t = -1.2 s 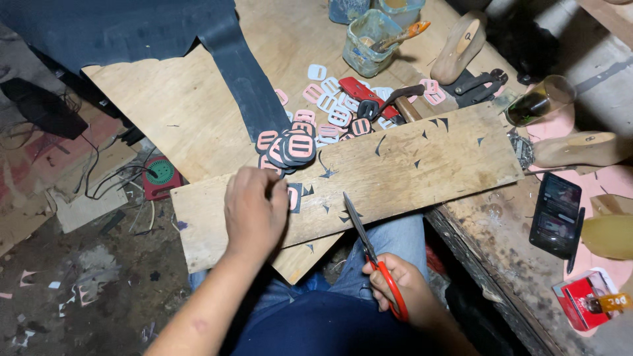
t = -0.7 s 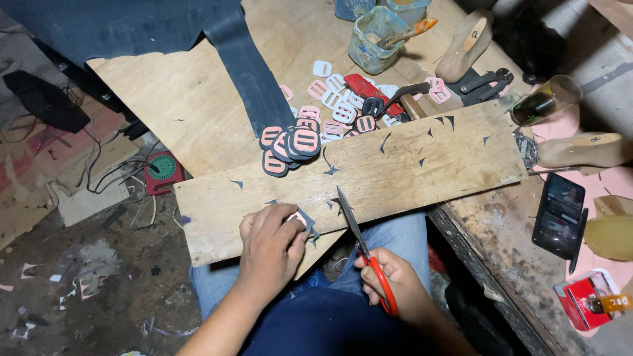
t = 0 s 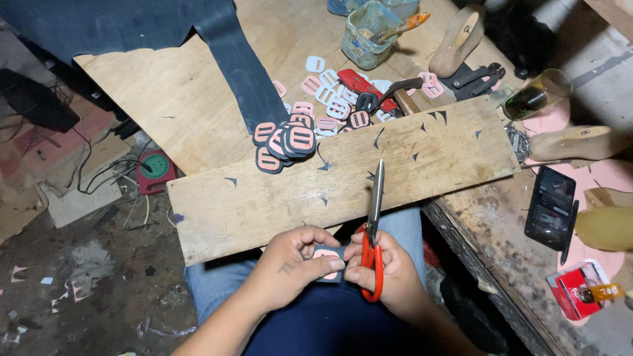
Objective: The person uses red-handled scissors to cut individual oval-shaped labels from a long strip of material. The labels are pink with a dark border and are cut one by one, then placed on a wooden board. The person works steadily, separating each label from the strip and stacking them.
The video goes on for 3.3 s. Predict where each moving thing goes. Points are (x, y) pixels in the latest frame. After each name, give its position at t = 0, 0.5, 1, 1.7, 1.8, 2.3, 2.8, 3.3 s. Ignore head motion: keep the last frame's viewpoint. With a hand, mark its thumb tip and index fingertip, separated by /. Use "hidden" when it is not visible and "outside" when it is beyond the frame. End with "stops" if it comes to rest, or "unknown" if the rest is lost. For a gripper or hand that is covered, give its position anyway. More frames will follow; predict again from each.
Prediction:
red-handled scissors: (373, 230) (393, 222) (376, 227) (353, 251) (353, 251) (361, 258) (361, 258) (350, 257)
pink label with dark square border: (327, 264) (349, 253) (338, 248) (327, 226) (328, 227) (319, 231) (314, 226) (320, 234)
left hand: (336, 262)/(336, 249) (326, 255)/(328, 245) (337, 246)/(343, 244) (326, 225)/(338, 230) (327, 226)/(339, 230) (320, 229)/(331, 231) (321, 228)/(321, 221) (326, 234)/(332, 233)
right hand: (351, 273)/(355, 242) (364, 258)/(370, 235) (358, 261)/(357, 242) (352, 271)/(339, 255) (352, 268)/(339, 256) (363, 277)/(354, 267) (361, 280)/(354, 269) (348, 280)/(340, 264)

